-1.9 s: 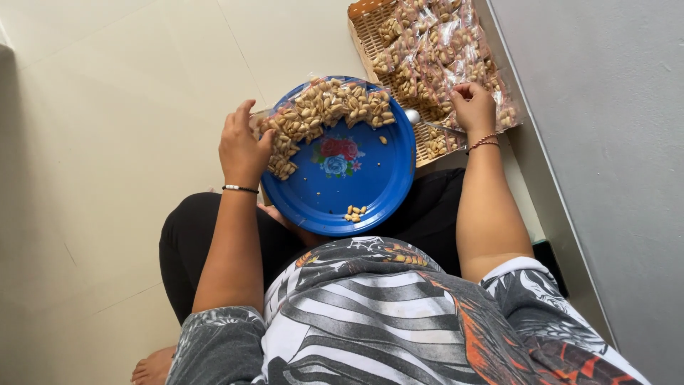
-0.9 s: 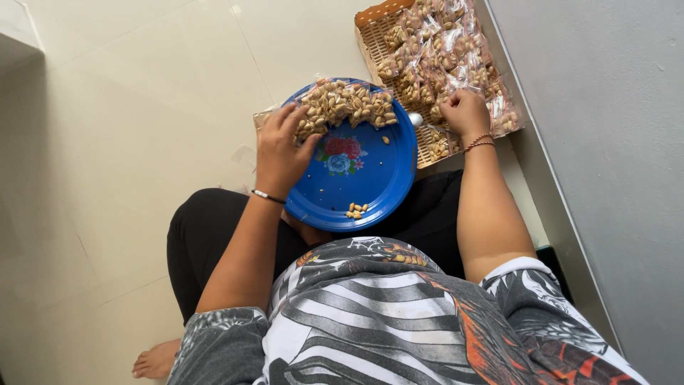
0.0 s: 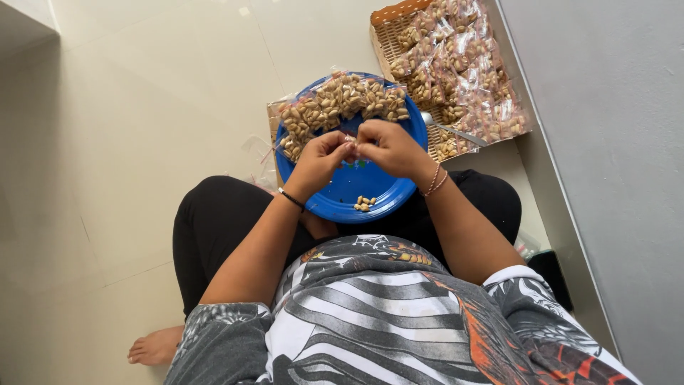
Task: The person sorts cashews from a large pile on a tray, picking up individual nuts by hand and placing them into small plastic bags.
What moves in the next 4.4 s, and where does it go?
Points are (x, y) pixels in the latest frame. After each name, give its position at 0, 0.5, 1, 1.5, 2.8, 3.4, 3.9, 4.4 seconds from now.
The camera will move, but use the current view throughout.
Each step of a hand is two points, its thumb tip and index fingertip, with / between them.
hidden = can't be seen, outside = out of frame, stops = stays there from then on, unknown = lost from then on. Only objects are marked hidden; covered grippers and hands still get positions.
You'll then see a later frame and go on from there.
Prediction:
small clear bag of nuts: (351, 148) (344, 144) (352, 124) (352, 108) (360, 113) hidden hidden hidden
left hand: (353, 145)/(356, 151) (344, 154)/(338, 161) (351, 132)/(348, 126) (354, 124)/(342, 98) (367, 120)/(362, 103) (351, 85)/(366, 58) (368, 86)/(369, 53) (366, 80)/(361, 51)
right hand: (360, 147)/(368, 156) (351, 138)/(361, 143) (351, 135)/(353, 120) (357, 126)/(363, 122) (370, 130)/(372, 123) (476, 71)/(477, 66) (456, 86)/(454, 84) (461, 90)/(457, 99)

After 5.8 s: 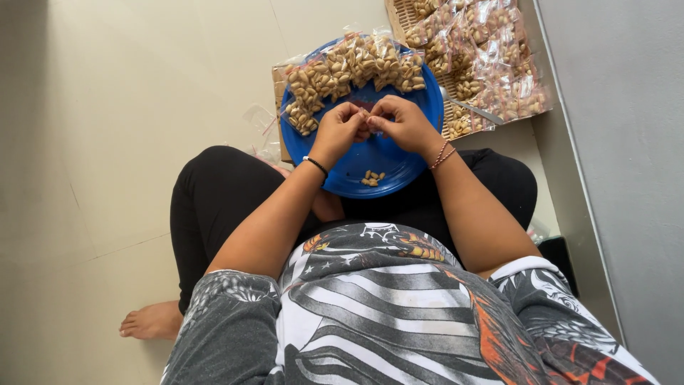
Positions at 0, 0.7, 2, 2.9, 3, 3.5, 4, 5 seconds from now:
small clear bag of nuts: (367, 123) (365, 126) (369, 118) (374, 100) (373, 94) (374, 92) (359, 96) (318, 102)
left hand: (361, 114)/(365, 118) (359, 116)/(365, 120) (364, 122)/(370, 125) (375, 109)/(368, 97) (373, 104)/(364, 93) (373, 103)/(362, 92) (356, 105)/(358, 94) (328, 112)/(323, 102)
right hand: (371, 119)/(373, 124) (369, 118)/(368, 121) (373, 121)/(377, 126) (378, 114)/(380, 101) (377, 112)/(383, 100) (368, 116)/(381, 106) (364, 116)/(374, 105) (330, 118)/(331, 113)

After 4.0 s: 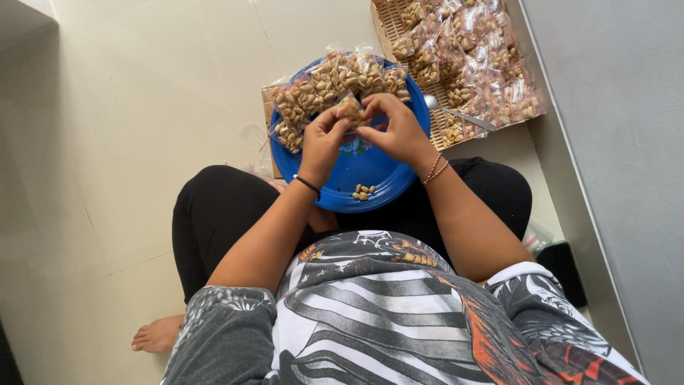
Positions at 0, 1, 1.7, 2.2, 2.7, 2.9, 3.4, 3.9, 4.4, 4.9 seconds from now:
small clear bag of nuts: (351, 110) (312, 118) stops
small clear bag of nuts: hidden hidden hidden (436, 78) (399, 109) (371, 138) (363, 141) stops
left hand: (349, 118)/(351, 107) (322, 126)/(317, 117) (353, 133)/(352, 126) (349, 134)/(351, 130) (376, 137)/(376, 127) (373, 138)/(369, 137) (363, 138)/(363, 140) stops
right hand: (357, 129)/(367, 118) (326, 131)/(327, 126) (466, 53)/(465, 69) (445, 79)/(444, 82) (415, 112)/(410, 114) (378, 143)/(384, 146) (371, 142)/(372, 149) (369, 150)/(370, 148) (367, 149)/(371, 145) (368, 145)/(371, 144)

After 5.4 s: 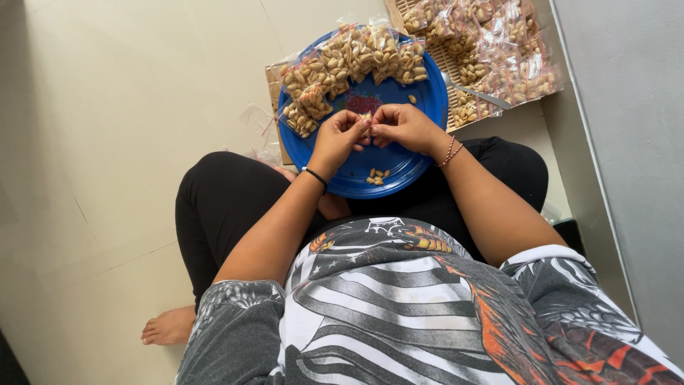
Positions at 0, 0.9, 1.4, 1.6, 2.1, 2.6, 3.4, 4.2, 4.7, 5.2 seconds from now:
small clear bag of nuts: (366, 124) (350, 117) (363, 114) (369, 118) (374, 119) (371, 114) (372, 118) (371, 117) (376, 104) (379, 88)
left hand: (368, 120)/(363, 124) (334, 122)/(328, 108) (363, 115)/(362, 120) (366, 115)/(365, 121) (372, 118)/(369, 123) (370, 119)/(366, 120) (365, 118)/(362, 125) (371, 117)/(368, 123) (366, 117)/(366, 106) (374, 97)/(371, 90)
right hand: (371, 129)/(373, 129) (366, 138)/(366, 129) (364, 132)/(367, 124) (372, 122)/(369, 123) (375, 108)/(377, 113) (374, 109)/(375, 113) (376, 118)/(378, 116) (375, 129)/(377, 123) (385, 112)/(389, 113) (386, 84)/(381, 75)

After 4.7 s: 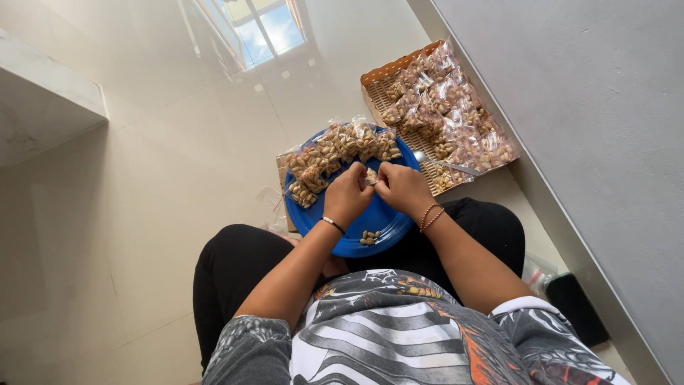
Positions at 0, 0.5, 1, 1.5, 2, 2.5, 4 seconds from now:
small clear bag of nuts: (370, 178) (369, 167) (358, 165) (353, 170) (331, 174) (324, 163) (324, 163)
left hand: (365, 188)/(364, 179) (369, 172)/(366, 167) (368, 173)/(359, 162) (360, 177)/(353, 162) (295, 172)/(292, 165) (348, 192)/(347, 183) (366, 196)/(359, 179)
right hand: (380, 183)/(384, 184) (378, 162)/(374, 155) (370, 168)/(370, 162) (365, 183)/(366, 175) (342, 176)/(341, 171) (348, 177)/(356, 170) (388, 191)/(387, 193)

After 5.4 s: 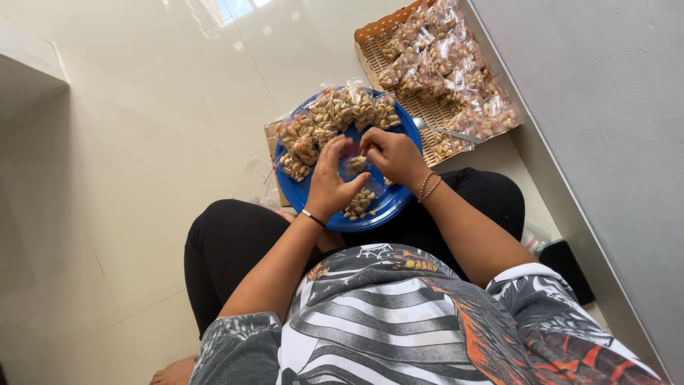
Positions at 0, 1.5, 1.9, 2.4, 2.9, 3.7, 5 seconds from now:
small clear bag of nuts: (357, 164) (354, 136) (346, 135) (344, 138) (330, 136) (339, 123) (339, 123)
small clear bag of nuts: (389, 180) (389, 180) (389, 180) (389, 180) (389, 180) (386, 162) (359, 134)
left hand: (367, 174)/(351, 140) (362, 146)/(356, 142) (365, 150)/(355, 137) (363, 157)/(354, 142) (323, 146)/(316, 139) (360, 162)/(356, 154) (361, 143)/(357, 132)
right hand: (371, 152)/(364, 152) (363, 154)/(370, 145) (362, 143)/(362, 139) (358, 141)/(357, 131) (349, 131)/(357, 119) (399, 153)/(395, 146) (383, 126)/(379, 127)

